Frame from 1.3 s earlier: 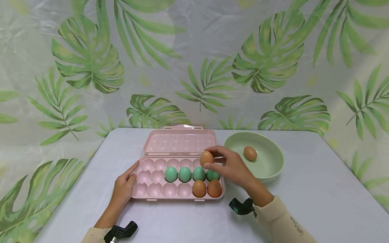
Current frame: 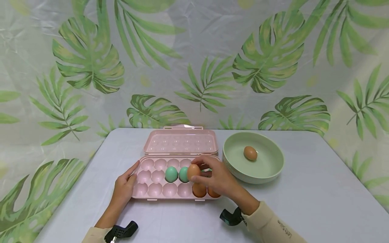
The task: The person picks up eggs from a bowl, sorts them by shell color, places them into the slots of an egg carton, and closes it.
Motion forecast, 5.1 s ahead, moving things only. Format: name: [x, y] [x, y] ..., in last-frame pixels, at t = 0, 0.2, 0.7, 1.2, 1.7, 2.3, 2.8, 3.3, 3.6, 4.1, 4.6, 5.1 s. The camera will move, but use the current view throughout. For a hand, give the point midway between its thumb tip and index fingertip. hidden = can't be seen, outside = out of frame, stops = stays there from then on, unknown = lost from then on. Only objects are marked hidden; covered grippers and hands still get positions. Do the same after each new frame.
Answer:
brown egg: [194, 173] [193, 174] [189, 179] [187, 183] [187, 184] [186, 185] [185, 189] stops
right hand: [194, 170] [192, 172] [190, 176] [188, 180] [188, 181] [187, 183] [187, 185] [187, 184] [187, 184] [190, 180] [197, 172] [205, 165]

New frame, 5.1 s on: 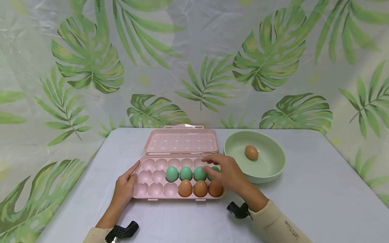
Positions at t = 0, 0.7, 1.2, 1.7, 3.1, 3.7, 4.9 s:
right hand: [205, 164] [220, 153] [230, 148] [235, 146] [244, 147] [244, 147] [244, 150]

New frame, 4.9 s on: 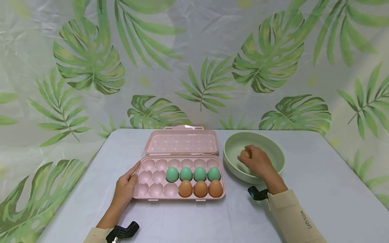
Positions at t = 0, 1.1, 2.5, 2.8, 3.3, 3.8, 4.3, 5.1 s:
right hand: [244, 151] [242, 157] [243, 158] [242, 159] [242, 157] [242, 154] [241, 151] [242, 149]

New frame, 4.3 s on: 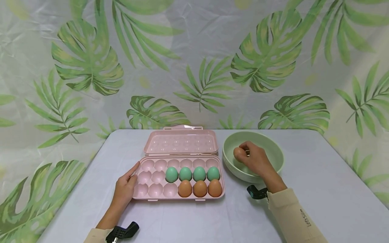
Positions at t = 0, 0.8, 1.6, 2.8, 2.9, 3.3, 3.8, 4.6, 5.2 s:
brown egg: [239, 154] [239, 151] [234, 148] [218, 153] [216, 153] [209, 156] [199, 153] [181, 161] [175, 166]
right hand: [240, 150] [241, 149] [234, 145] [217, 150] [215, 151] [208, 153] [198, 151] [181, 159] [176, 163]

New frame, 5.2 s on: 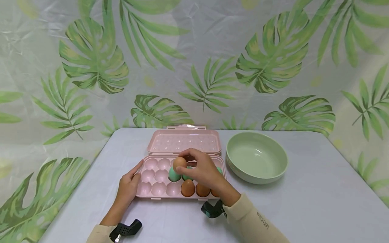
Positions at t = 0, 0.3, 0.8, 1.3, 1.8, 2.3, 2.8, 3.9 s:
brown egg: [179, 165] [179, 169] [178, 172] [175, 175] [174, 177] [173, 181] [173, 182] [172, 188]
right hand: [180, 162] [180, 165] [179, 169] [177, 173] [176, 175] [175, 177] [175, 178] [174, 183]

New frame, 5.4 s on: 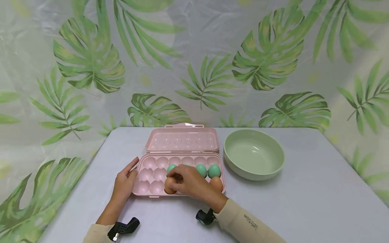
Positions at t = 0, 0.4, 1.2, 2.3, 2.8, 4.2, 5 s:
left hand: [141, 162] [138, 154] [145, 135] [146, 137] [147, 138] [143, 135] [142, 134]
right hand: [172, 179] [174, 169] [203, 122] [214, 129] [211, 131] [214, 128] [214, 127]

